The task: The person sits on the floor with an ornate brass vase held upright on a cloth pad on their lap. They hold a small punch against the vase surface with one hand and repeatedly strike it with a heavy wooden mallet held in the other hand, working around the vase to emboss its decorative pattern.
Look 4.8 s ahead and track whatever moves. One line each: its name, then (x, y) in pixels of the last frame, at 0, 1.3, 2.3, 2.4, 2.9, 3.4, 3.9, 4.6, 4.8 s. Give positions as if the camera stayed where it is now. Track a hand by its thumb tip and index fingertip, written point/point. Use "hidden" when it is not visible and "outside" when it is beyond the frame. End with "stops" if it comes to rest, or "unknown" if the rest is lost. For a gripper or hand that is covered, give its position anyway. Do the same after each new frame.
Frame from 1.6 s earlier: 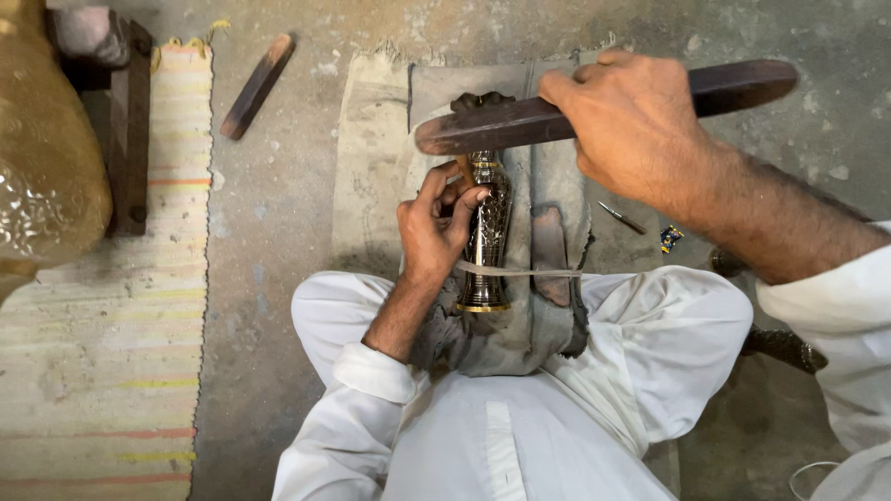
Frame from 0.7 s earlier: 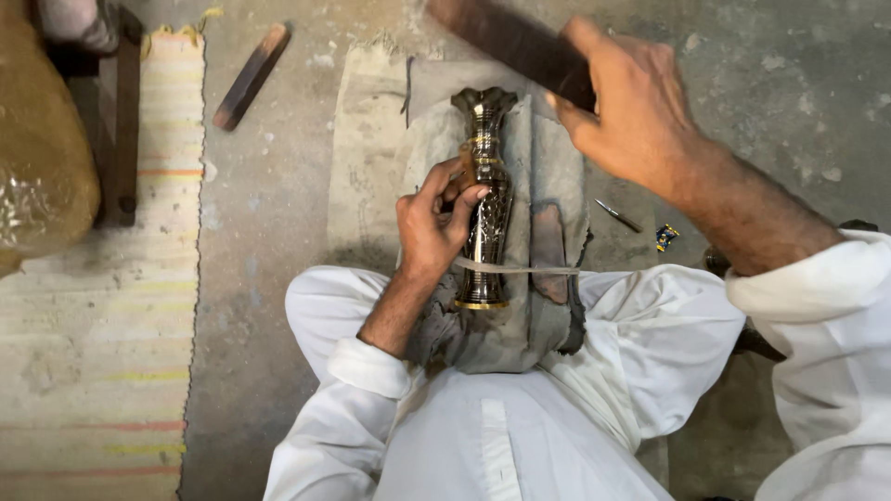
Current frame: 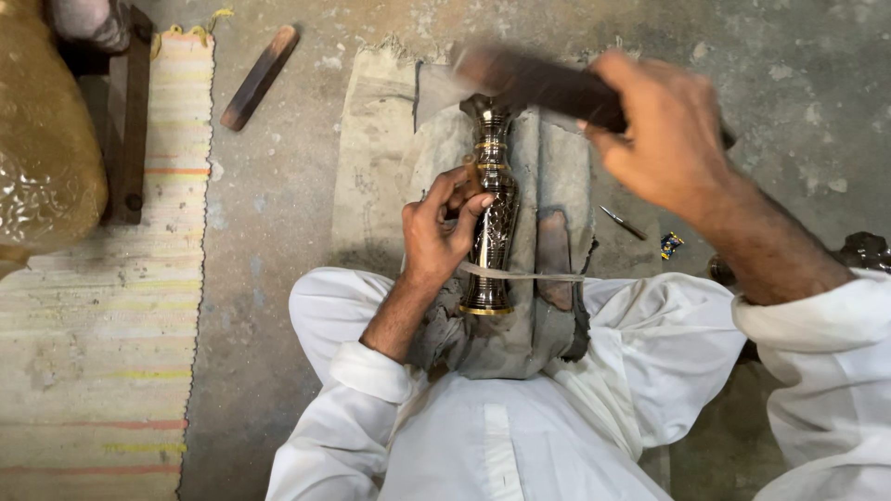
long dark wooden mallet: (592, 97) (602, 128) (595, 240) (599, 243) (657, 184) (673, 162) (705, 153) (678, 167) (675, 176)
small orange-handled punch: (471, 178) (468, 178) (476, 184) (496, 180) (511, 184) (517, 183) (517, 185) stops
left hand: (487, 194)/(469, 165) (486, 199)/(465, 172) (485, 213)/(477, 175) (499, 206)/(500, 163) (509, 207)/(511, 170) stops
right hand: (591, 125)/(601, 88) (603, 148)/(606, 110) (577, 276)/(577, 254) (583, 276)/(584, 250) (644, 182)/(656, 157) (654, 188)/(671, 159) (664, 192)/(677, 170) (663, 200)/(667, 173) (663, 211)/(663, 175)

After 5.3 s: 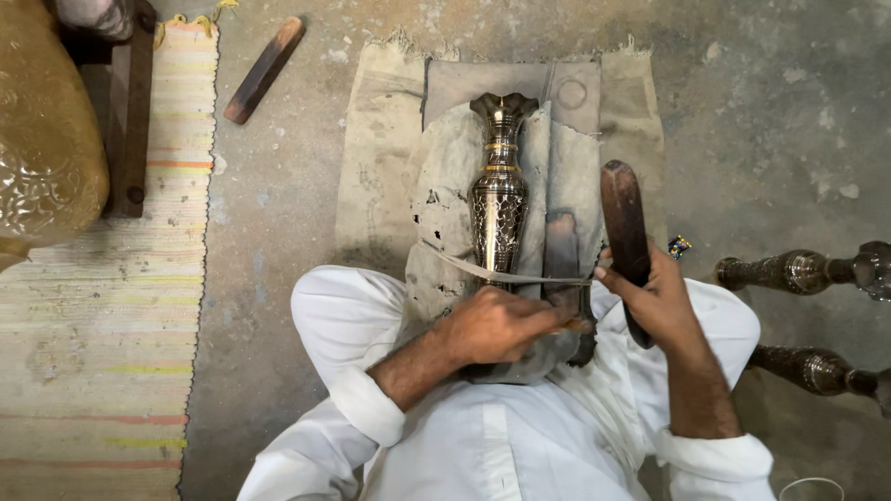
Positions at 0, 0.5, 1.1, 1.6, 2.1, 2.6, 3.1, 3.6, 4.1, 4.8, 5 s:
long dark wooden mallet: (629, 250) (611, 271) (607, 285) (669, 152) (665, 138) (637, 200) (662, 221) (659, 215) (665, 213) (685, 204) (686, 214)
small orange-handled punch: (571, 324) (547, 269) (507, 167) (499, 176) (504, 177) (524, 175) (539, 197) stops
left hand: (528, 336)/(565, 313) (555, 292)/(562, 258) (514, 195)/(507, 157) (510, 197)/(494, 166) (511, 200)/(496, 169) (522, 201)/(528, 165) (529, 221)/(536, 188) stops
right hand: (598, 271)/(607, 255) (582, 290)/(590, 277) (580, 299)/(586, 286) (641, 163)/(666, 136) (656, 153)/(648, 118) (614, 232)/(625, 205) (630, 232)/(653, 221) (645, 225)/(664, 201) (647, 224)/(663, 207) (639, 231)/(662, 212) (645, 225)/(672, 210)

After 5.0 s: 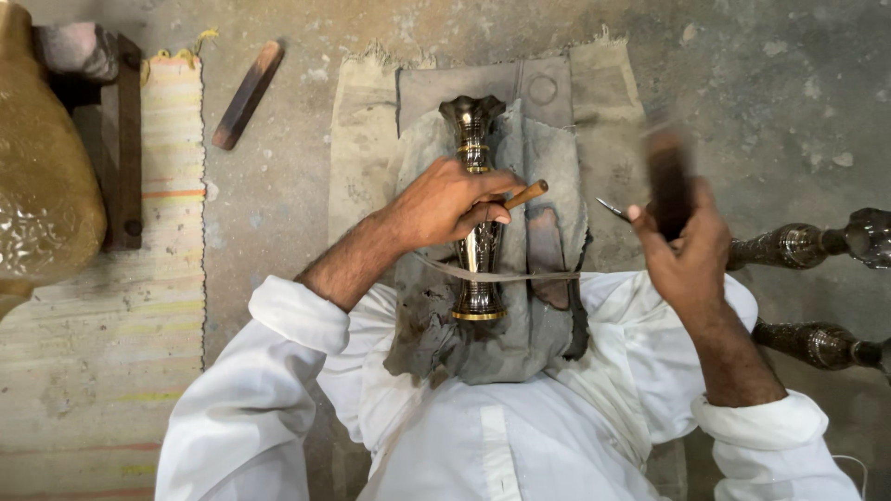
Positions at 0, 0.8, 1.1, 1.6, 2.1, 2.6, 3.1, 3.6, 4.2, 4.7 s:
long dark wooden mallet: (671, 198) (631, 234) (677, 213) (642, 217) (671, 202) (663, 202) (648, 226) (606, 273) (643, 153) (624, 134)
small orange-handled punch: (522, 196) (509, 202) (513, 212) (511, 211) (515, 209) (514, 211) (498, 200) (468, 154) (491, 157) (489, 160)
left hand: (513, 218)/(520, 190) (504, 226)/(513, 192) (505, 230)/(510, 206) (504, 229)/(510, 204) (507, 228)/(511, 203) (499, 226)/(513, 202) (491, 218)/(504, 189) (479, 185)/(473, 154) (499, 182)/(483, 145) (497, 180)/(481, 148)
right hand: (632, 213)/(657, 195) (620, 254)/(635, 231) (627, 223)/(656, 213) (639, 224)/(651, 192) (637, 216)/(654, 190) (635, 217)/(663, 193) (646, 242)/(660, 206) (592, 278)/(581, 268) (614, 186)/(626, 183) (615, 143)/(622, 117)

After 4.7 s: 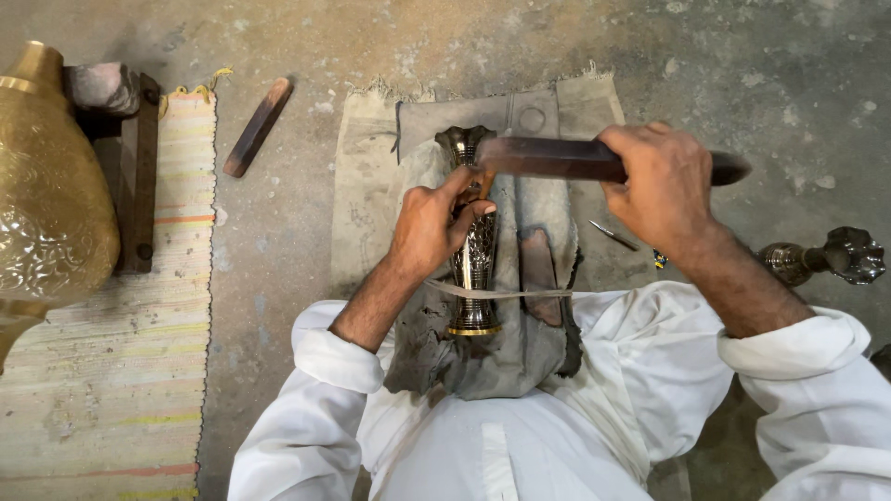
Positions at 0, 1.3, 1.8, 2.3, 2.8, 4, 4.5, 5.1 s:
long dark wooden mallet: (610, 160) (639, 155) (584, 250) (625, 196) (637, 151) (532, 335) (586, 292) (641, 256)
small orange-handled punch: (484, 185) (489, 187) (507, 286) (493, 188) (496, 194) (452, 219) (523, 210) (526, 212)
left hand: (492, 204)/(476, 174) (492, 208)/(480, 177) (519, 306)/(505, 288) (494, 213)/(487, 177) (494, 221)/(486, 185) (467, 239)/(461, 203) (507, 228)/(524, 200) (508, 232)/(528, 203)
right hand: (602, 168)/(607, 144) (623, 159)/(635, 139) (560, 276)/(566, 267) (598, 222)/(614, 213) (638, 173)/(641, 142) (517, 354)/(528, 331) (562, 313)/(568, 290) (604, 272)/(632, 247)

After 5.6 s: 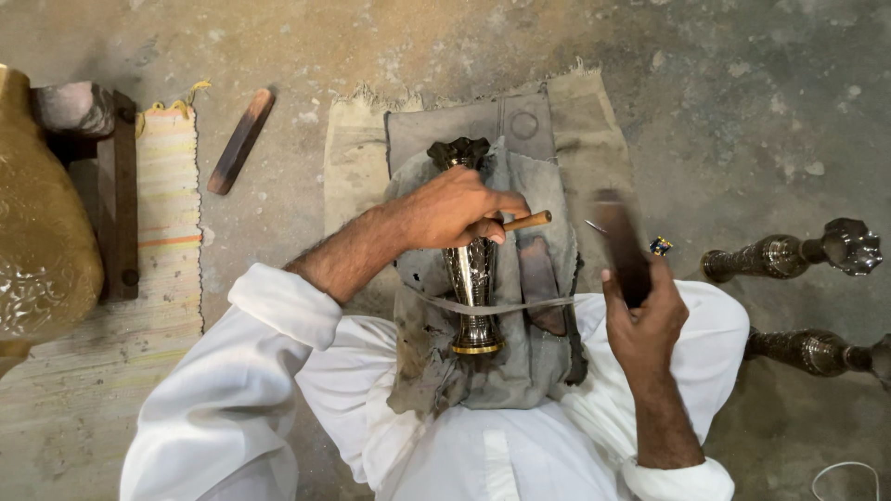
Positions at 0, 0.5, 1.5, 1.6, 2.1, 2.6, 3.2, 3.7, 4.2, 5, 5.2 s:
long dark wooden mallet: (626, 262) (672, 265) (645, 261) (633, 260) (610, 264) (624, 203) (644, 170) (650, 197) (639, 194) (655, 211) (623, 202)
small orange-handled punch: (522, 223) (523, 229) (523, 222) (524, 223) (496, 217) (491, 212) (493, 215) (494, 219) (493, 219) (475, 203) (480, 215)
left hand: (502, 243)/(523, 213) (502, 247)/(519, 221) (504, 244)/(520, 214) (506, 244)/(523, 213) (492, 239)/(494, 210) (487, 233)/(489, 203) (487, 233)/(491, 206) (469, 229)/(492, 206) (470, 228)/(494, 206) (474, 222)/(477, 187) (475, 237)/(478, 205)
right hand: (608, 273)/(632, 255) (619, 272)/(648, 258) (622, 283)/(642, 250) (621, 278)/(648, 249) (590, 287)/(611, 265) (632, 213)/(633, 190) (630, 194)/(639, 181) (629, 198)/(644, 178) (643, 203)/(652, 186) (648, 227)/(637, 199) (623, 217)/(623, 195)

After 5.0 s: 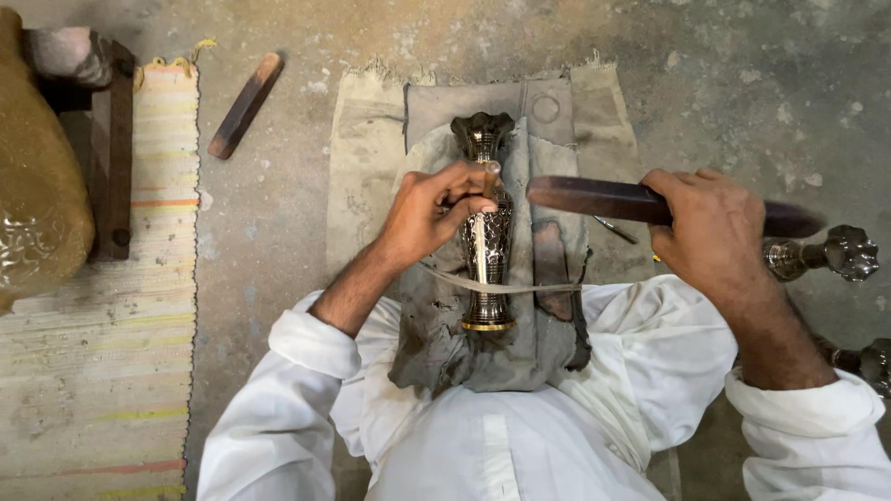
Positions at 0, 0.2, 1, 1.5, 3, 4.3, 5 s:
long dark wooden mallet: (665, 206) (635, 195) (626, 136) (671, 148) (613, 177) (630, 174) (622, 166)
small orange-handled punch: (490, 184) (493, 197) (496, 199) (498, 201) (569, 298) (496, 204) (500, 203)
left hand: (487, 204)/(493, 168) (485, 219)/(492, 186) (478, 219)/(492, 181) (477, 218)/(492, 186) (537, 336)/(558, 295) (498, 224)/(492, 187) (498, 225)/(495, 186)
right hand: (657, 221)/(649, 192) (634, 209)/(636, 187) (642, 165)/(635, 140) (641, 156)/(643, 133) (608, 201)/(623, 184) (628, 185)/(623, 158) (624, 177)/(632, 155)

